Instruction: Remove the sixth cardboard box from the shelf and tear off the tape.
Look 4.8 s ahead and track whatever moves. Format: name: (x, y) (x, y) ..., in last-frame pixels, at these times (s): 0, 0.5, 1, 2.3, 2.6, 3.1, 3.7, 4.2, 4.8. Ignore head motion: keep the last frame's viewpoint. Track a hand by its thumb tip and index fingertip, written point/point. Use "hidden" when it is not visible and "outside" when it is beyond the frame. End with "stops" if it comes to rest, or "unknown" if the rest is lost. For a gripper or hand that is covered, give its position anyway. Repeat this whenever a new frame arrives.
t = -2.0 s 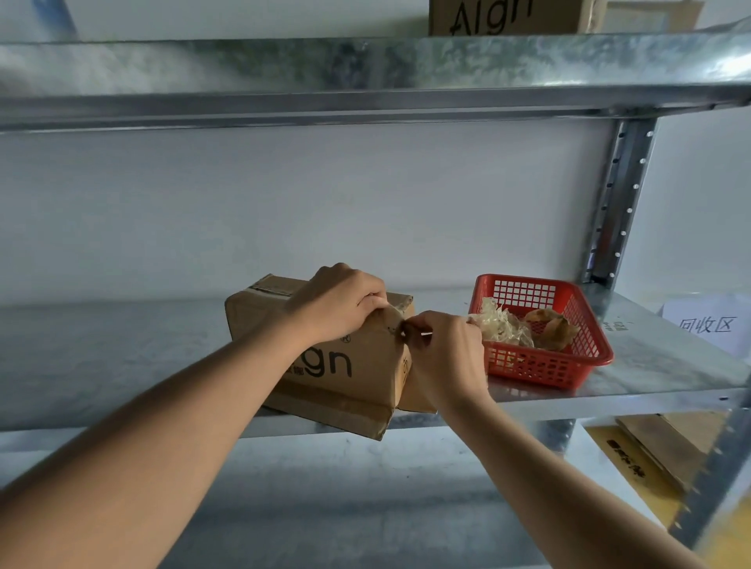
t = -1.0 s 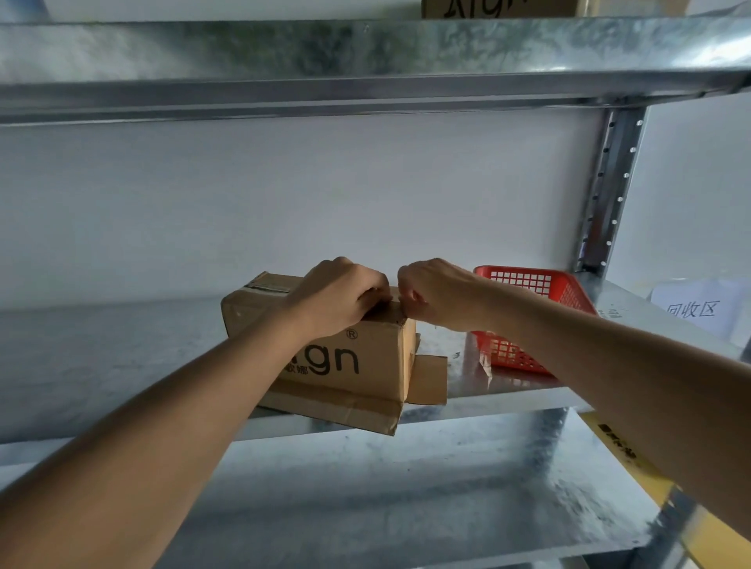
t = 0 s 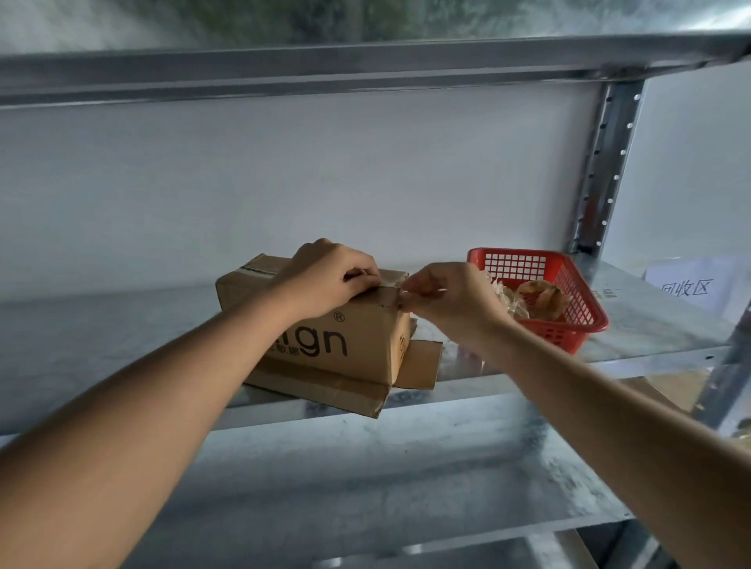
brown Algn cardboard box with shipping label: (323, 332) (324, 332) (326, 333) (329, 332) (331, 330) (340, 330) (356, 322) (355, 322) (366, 316)
left hand: (378, 277)/(381, 281) (380, 280)/(378, 287) (383, 279)/(382, 287) (375, 284)/(378, 281) (392, 288)/(383, 280) (395, 307)/(389, 282) (395, 304)/(401, 279) (394, 308)/(404, 295) (379, 304)/(408, 277)
right hand: (404, 300)/(404, 294) (411, 306)/(410, 319) (415, 296)/(411, 310) (413, 300)/(404, 299) (399, 306)/(401, 303) (418, 306)/(413, 294) (419, 264)/(402, 264) (425, 268)/(400, 272) (408, 318)/(398, 280)

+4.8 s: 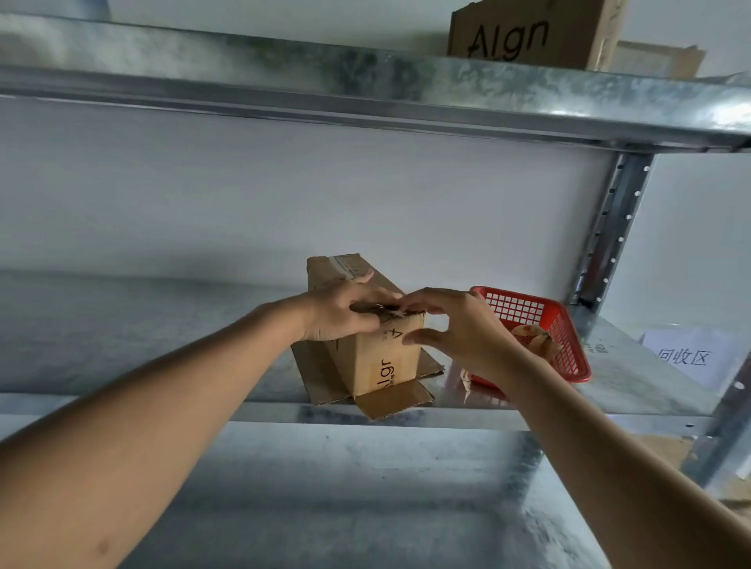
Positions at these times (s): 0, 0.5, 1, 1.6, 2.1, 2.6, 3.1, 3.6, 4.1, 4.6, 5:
brown Algn cardboard box with shipping label: (364, 333) (345, 331) (330, 336) (329, 333) (329, 331) (321, 330) (313, 327) (319, 325) (316, 325) (301, 320) (304, 318)
strip of clear packing tape: (393, 311) (346, 283) (323, 279) (316, 287) (336, 283) (349, 268) (379, 267) (335, 267) (342, 275) (388, 278) (395, 278)
left hand: (377, 324)/(408, 303) (332, 318)/(325, 278) (330, 304)/(321, 305) (309, 320)/(324, 287) (351, 300)/(320, 287) (293, 305)/(294, 270) (313, 312)/(323, 264) (326, 308)/(334, 274) (322, 308)/(333, 273) (317, 289)/(326, 268) (364, 283)/(371, 283)
right hand: (402, 341)/(398, 305) (349, 301)/(350, 299) (308, 304)/(302, 299) (306, 296)/(306, 304) (345, 274)/(345, 286) (382, 256)/(374, 265) (417, 255)/(418, 256) (343, 266)/(339, 251) (341, 267)/(342, 270) (424, 259)/(418, 264) (388, 281)/(385, 273)

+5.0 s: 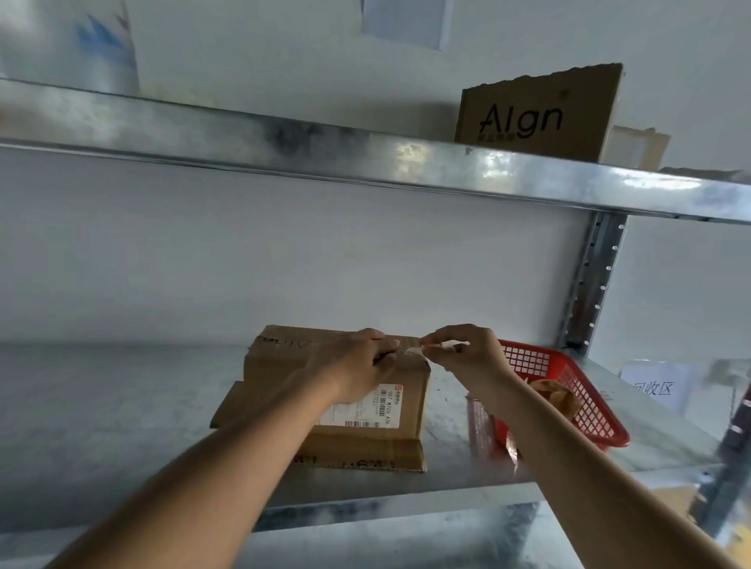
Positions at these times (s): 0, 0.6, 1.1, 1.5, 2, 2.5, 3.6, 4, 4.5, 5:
brown Algn cardboard box with shipping label: (331, 393) (336, 387) (339, 386) (341, 388) (340, 388) (338, 388) (349, 392) (372, 399) (371, 402) (390, 403)
strip of clear packing tape: (432, 347) (448, 364) (444, 379) (428, 355) (430, 360) (421, 358) (504, 377) (511, 387) (517, 391) hidden
left hand: (398, 353)/(398, 349) (386, 351)/(401, 333) (381, 345)/(403, 333) (393, 346)/(401, 337) (399, 342)/(403, 336) (400, 344)/(403, 335) (413, 346)/(415, 336) (435, 353)/(436, 340) (429, 356)/(431, 343) (442, 360)/(437, 342)
right hand: (423, 350)/(422, 342) (470, 369)/(473, 369) (449, 384)/(452, 383) (426, 356)/(433, 351) (442, 367)/(413, 373) (429, 354)/(428, 347) (529, 377)/(512, 368) (536, 388)/(528, 380) (513, 407)/(527, 378) (470, 370)/(460, 346)

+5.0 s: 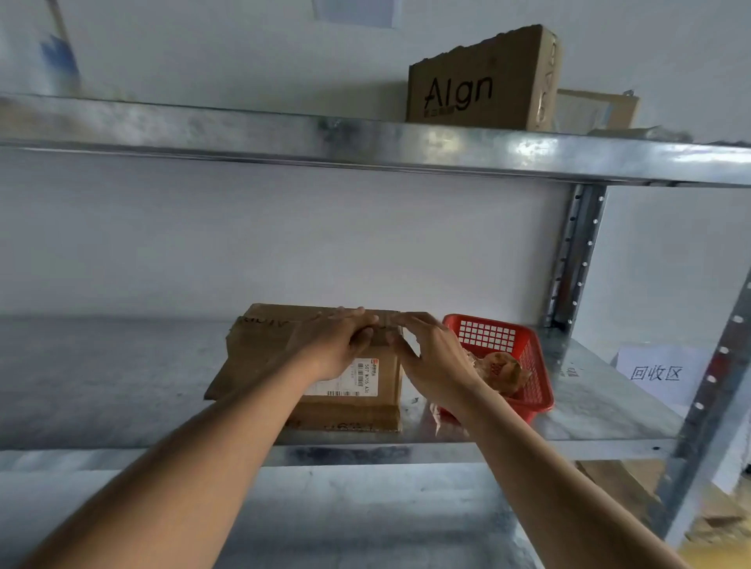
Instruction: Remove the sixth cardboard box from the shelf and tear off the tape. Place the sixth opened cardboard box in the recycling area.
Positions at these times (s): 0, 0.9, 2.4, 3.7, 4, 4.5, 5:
brown Algn cardboard box with shipping label: (319, 364) (277, 328) (263, 314) (223, 341) (223, 389) (233, 471) outside
left hand: (373, 327)/(377, 312) (219, 280)/(213, 252) (180, 305)/(188, 262) (175, 295)/(143, 273) (170, 343)/(156, 319) (181, 405)/(174, 372) outside/(257, 515)
right hand: (390, 333)/(388, 313) (320, 330)/(337, 298) (340, 287)/(334, 286) (279, 343)/(339, 295) (285, 388)/(347, 344) (307, 490)/(387, 436) outside

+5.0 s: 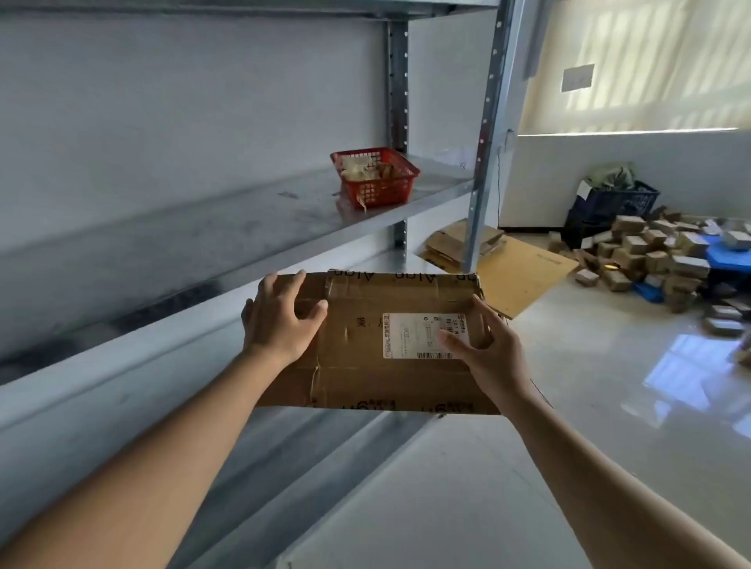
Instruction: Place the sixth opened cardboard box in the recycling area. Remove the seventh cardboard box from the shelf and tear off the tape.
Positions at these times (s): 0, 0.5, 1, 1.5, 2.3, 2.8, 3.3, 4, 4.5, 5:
brown Algn cardboard box with shipping label: (375, 341) (548, 372) (635, 330) (586, 257) (504, 218) (475, 230) (466, 240) stops
left hand: (323, 300)/(301, 272) (520, 339)/(509, 302) (609, 300)/(597, 275) (562, 233)/(553, 219) (488, 213)/(472, 209) (472, 237)/(459, 232) (464, 243)/(452, 235) (467, 250)/(455, 242) (467, 249)/(456, 240) (472, 226)/(461, 220)
right hand: (441, 330)/(469, 293) (614, 373)/(643, 343) (694, 331)/(715, 309) (623, 250)/(637, 235) (521, 206)/(517, 198) (487, 217)/(483, 210) (477, 226)/(475, 220) (475, 243)/(464, 234) (476, 244)/(464, 234) (476, 220)/(468, 217)

